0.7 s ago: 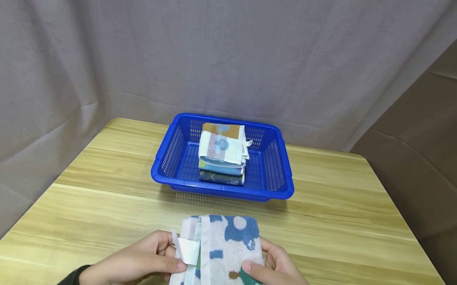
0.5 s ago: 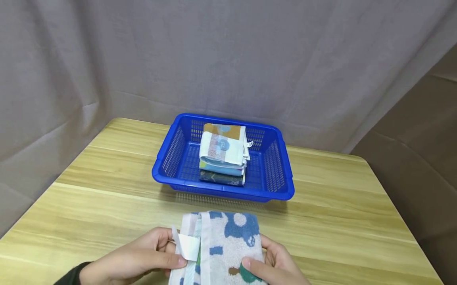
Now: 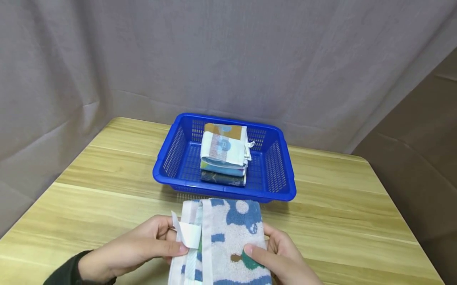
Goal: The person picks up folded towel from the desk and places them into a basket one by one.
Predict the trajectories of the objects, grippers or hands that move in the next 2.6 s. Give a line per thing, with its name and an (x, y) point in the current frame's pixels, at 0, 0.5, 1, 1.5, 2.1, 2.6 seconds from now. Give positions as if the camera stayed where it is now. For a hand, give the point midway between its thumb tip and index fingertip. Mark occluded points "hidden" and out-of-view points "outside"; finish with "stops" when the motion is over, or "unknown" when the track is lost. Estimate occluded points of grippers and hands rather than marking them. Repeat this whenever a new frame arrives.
folded white towel with blue patterns: (221, 245) (223, 235) (225, 225) (227, 209) (230, 193) (231, 175)
left hand: (198, 242) (202, 227) (205, 215) (208, 202) (211, 189) (210, 175)
right hand: (249, 232) (250, 219) (251, 210) (253, 201) (254, 187) (257, 170)

